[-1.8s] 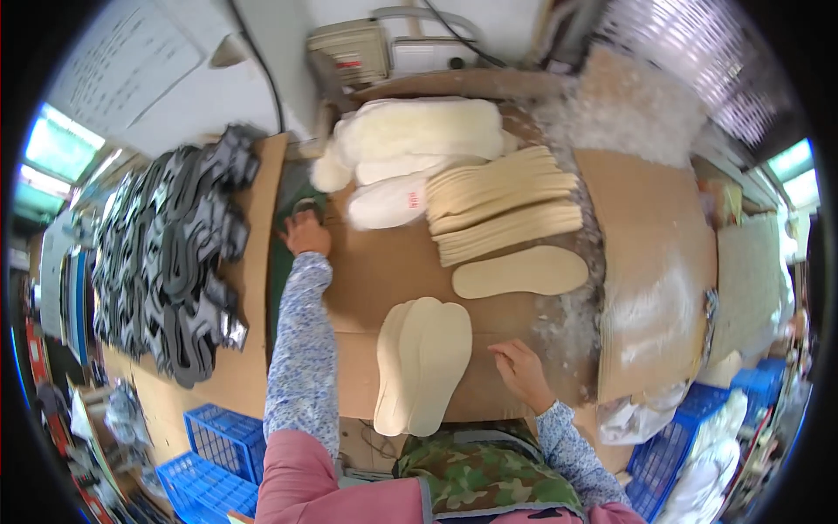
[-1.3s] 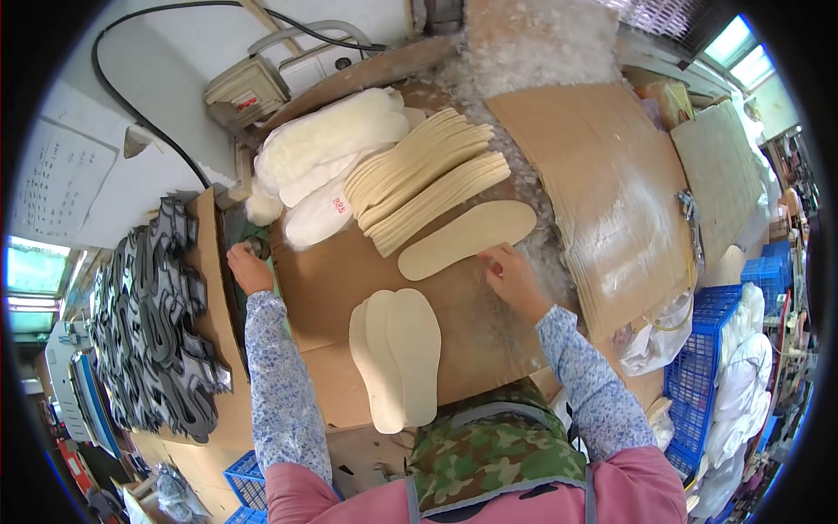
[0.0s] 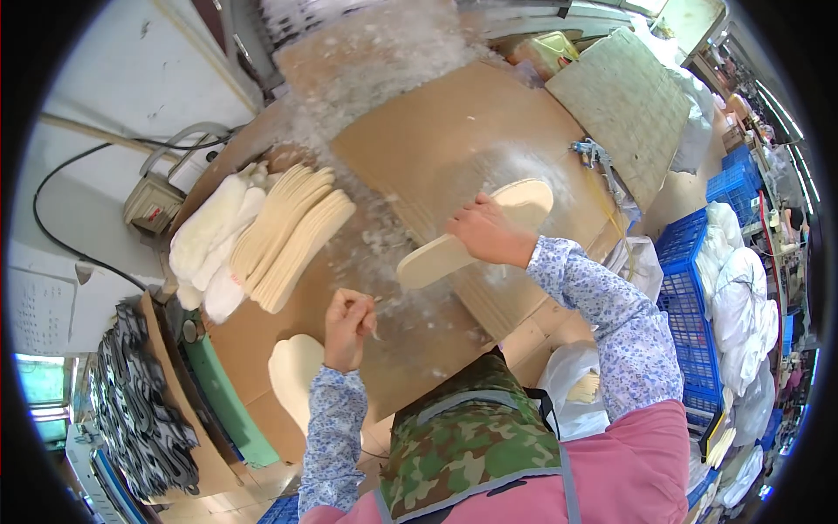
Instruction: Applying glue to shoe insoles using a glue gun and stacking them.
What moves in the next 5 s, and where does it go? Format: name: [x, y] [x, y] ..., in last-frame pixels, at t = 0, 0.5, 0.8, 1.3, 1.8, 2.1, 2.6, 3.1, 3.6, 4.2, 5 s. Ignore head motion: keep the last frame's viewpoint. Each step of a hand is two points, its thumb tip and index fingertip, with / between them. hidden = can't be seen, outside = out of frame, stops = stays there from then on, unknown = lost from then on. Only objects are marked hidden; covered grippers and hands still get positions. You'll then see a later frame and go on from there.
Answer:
glue spray gun: [598, 162] [598, 162] [598, 162] [598, 162] [598, 162] [598, 162] [598, 162] [590, 157] [637, 166] [600, 268] [585, 271]
cream foam insole: [474, 236] [504, 226] [484, 212] [497, 216] [505, 224] [482, 219] [534, 241] [535, 233] stops
left hand: [360, 297]/[362, 304] [439, 279]/[436, 271] [415, 280]/[418, 277] [445, 263]/[445, 252] [467, 290]/[468, 279] [443, 273]/[440, 259] [450, 269]/[450, 253] [486, 292]/[484, 283] [496, 279]/[488, 269] [496, 284]/[482, 272] [500, 287]/[489, 273]
right hand: [465, 238]/[459, 235] [499, 228]/[494, 229] [481, 210]/[474, 212] [509, 218]/[500, 213] [550, 198]/[561, 171] [514, 177]/[511, 163] [593, 201]/[588, 197] [604, 178]/[610, 164] [641, 198]/[634, 180] [614, 288]/[605, 270] [600, 291]/[592, 273]

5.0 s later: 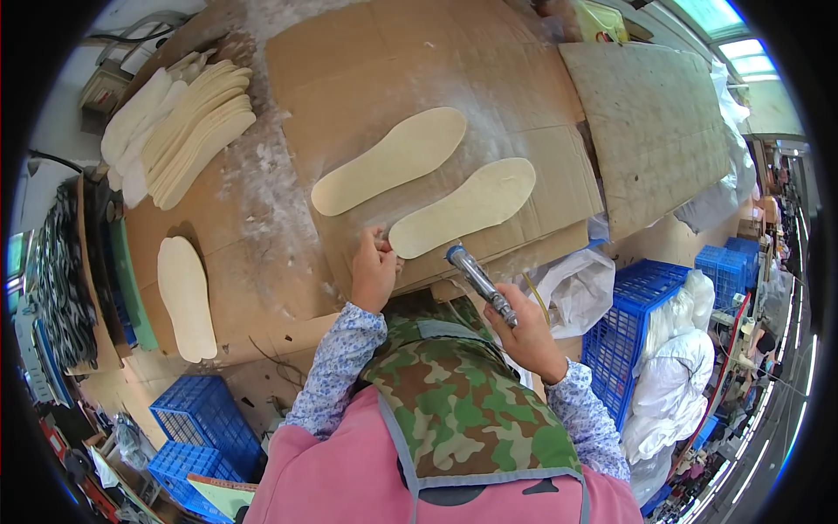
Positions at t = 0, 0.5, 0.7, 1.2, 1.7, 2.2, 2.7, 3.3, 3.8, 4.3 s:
glue spray gun: [482, 284] [525, 251] [547, 236] [565, 229] [536, 252] [482, 280] [580, 239] [496, 228] [499, 251] [522, 254]
cream foam insole: [463, 210] [464, 208] [463, 209] [462, 208] [464, 208] [466, 207] [438, 228] [208, 287] [200, 295] [200, 295]
cream foam insole: [390, 161] [390, 161] [390, 161] [390, 161] [390, 161] [390, 161] [390, 161] [390, 161] [390, 161] [410, 161]
left hand: [389, 251]/[384, 230] [389, 253]/[389, 228] [388, 252]/[388, 228] [388, 252]/[387, 229] [389, 250]/[389, 228] [395, 249]/[393, 228] [381, 265]/[376, 229] [225, 353]/[209, 344] [289, 238]/[284, 223] [370, 176]/[359, 171]
right hand: [492, 316]/[493, 290] [528, 283]/[533, 267] [547, 266]/[552, 252] [563, 256]/[567, 245] [535, 280]/[541, 265] [489, 308]/[493, 287] [570, 269]/[567, 251] [500, 257]/[494, 242] [499, 284]/[494, 268] [514, 287]/[508, 270]

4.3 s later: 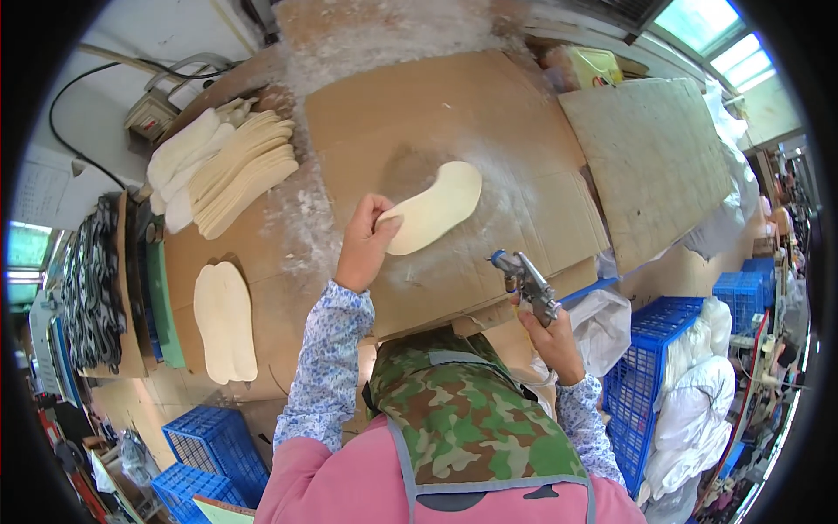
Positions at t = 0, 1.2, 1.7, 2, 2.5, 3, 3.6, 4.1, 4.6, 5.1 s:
glue spray gun: [528, 284] [470, 314] [519, 290] [546, 273] [538, 277] [504, 292] [454, 317] [548, 273] [494, 266] [479, 278]
cream foam insole: [431, 210] [464, 251] [464, 252] [463, 252] [464, 250] [464, 251] [464, 252] [456, 252] [238, 321] [236, 308]
left hand: [398, 221]/[389, 216] [394, 291]/[390, 268] [396, 289]/[393, 268] [392, 290]/[391, 269] [394, 286]/[392, 269] [391, 289]/[393, 267] [392, 284]/[396, 267] [402, 275]/[408, 251] [245, 380]/[228, 364] [234, 287]/[219, 275]
right hand: [523, 315]/[517, 301] [480, 339]/[482, 321] [522, 316]/[527, 302] [546, 299]/[553, 287] [539, 302]/[545, 290] [510, 318]/[513, 302] [468, 341]/[468, 322] [540, 309]/[539, 302] [501, 297]/[494, 285] [483, 308]/[476, 294]

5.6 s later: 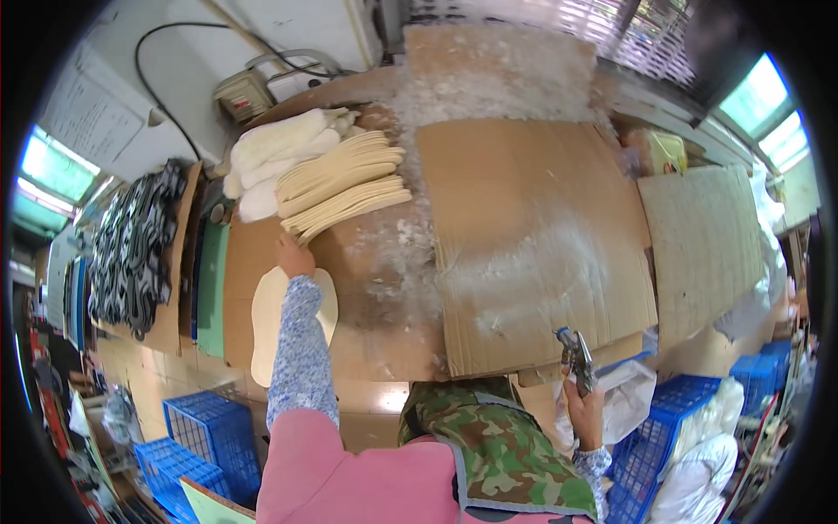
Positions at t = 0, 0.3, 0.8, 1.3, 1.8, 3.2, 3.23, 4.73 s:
glue spray gun: [577, 359] [572, 353] [589, 365] [597, 362] [559, 374] [588, 340] [590, 339] [567, 364]
cream foam insole: [354, 210] [364, 214] [499, 257] [528, 304] [514, 318] stops
left hand: [296, 244]/[288, 236] [325, 217]/[321, 208] [452, 288]/[453, 261] [493, 302]/[489, 296] [449, 348]/[444, 321] [453, 349]/[450, 329] [453, 349]/[451, 329] [459, 345]/[464, 323]
right hand: [569, 385]/[570, 373] [568, 378]/[570, 366] [584, 388]/[586, 376] [590, 385]/[592, 372] [561, 398]/[567, 376] [588, 365]/[593, 352] [590, 362]/[595, 350] [567, 391]/[568, 373]

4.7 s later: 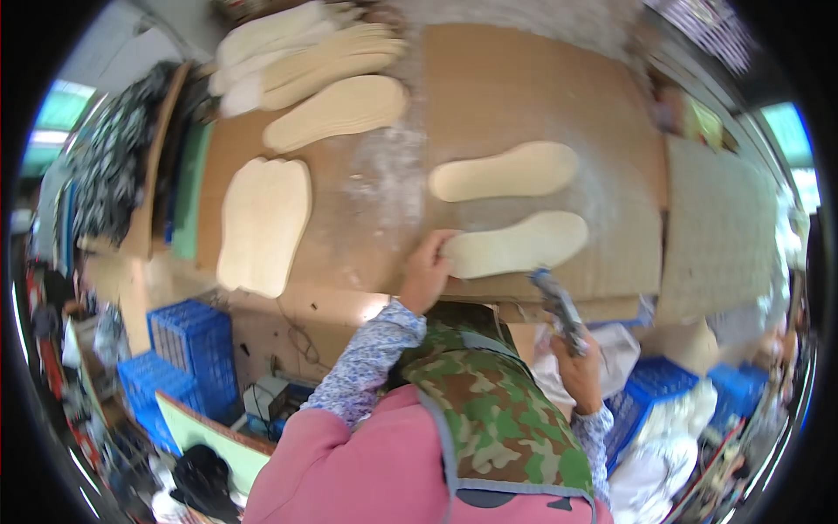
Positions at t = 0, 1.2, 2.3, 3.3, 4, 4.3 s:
glue spray gun: [559, 309] [543, 278] [535, 220] [596, 202] [546, 209] [521, 222]
cream foam insole: [515, 246] [296, 226] stops
left hand: [441, 261]/[451, 236] [427, 185]/[431, 170] [428, 192]/[436, 174] [432, 189]/[442, 175] [438, 184]/[449, 175] [438, 183]/[449, 174]
right hand: [553, 341]/[558, 320] [539, 310]/[542, 289] [537, 248]/[542, 238] [590, 227]/[599, 222] [545, 238]/[554, 231] [524, 252]/[531, 239]

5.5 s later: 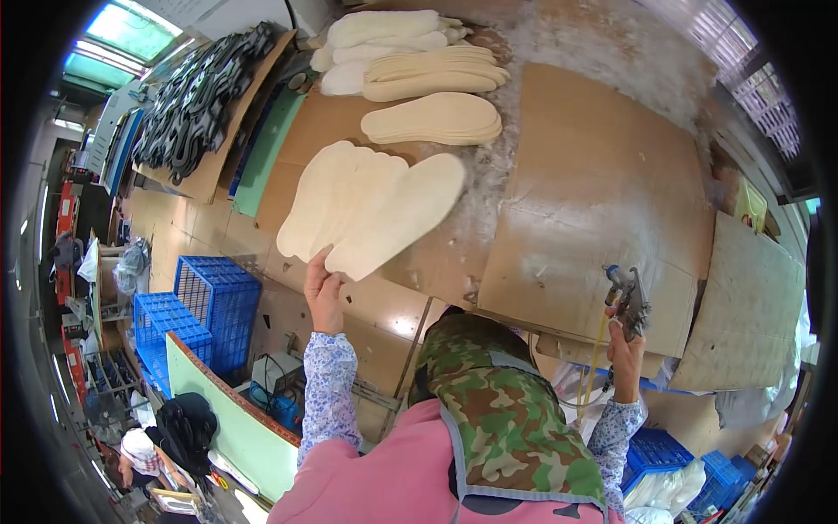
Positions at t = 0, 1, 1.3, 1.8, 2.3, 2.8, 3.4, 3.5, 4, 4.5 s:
glue spray gun: [627, 300] [616, 336] [618, 331] [613, 336] [599, 314] stops
small stack of cream insoles: [432, 123] [432, 123] [432, 123] [437, 134] [445, 139] [438, 127] [419, 105] [433, 108] [435, 89] [433, 98]
cream foam insole: [429, 115] [436, 118] [451, 89] [438, 126] [445, 131] [440, 118] hidden hidden hidden hidden
left hand: [340, 271]/[333, 243] [368, 110]/[367, 100] [377, 83]/[374, 75] [375, 132]/[373, 125] [389, 141]/[382, 144] [380, 113]/[387, 111] [352, 110]/[362, 109] [356, 108]/[365, 104] [368, 112]/[375, 119] [374, 120]/[370, 104]
right hand: [615, 323]/[615, 309] [596, 357]/[598, 346] [598, 352]/[600, 340] [596, 354]/[597, 344] [582, 334]/[583, 324] [577, 341]/[580, 330] stops

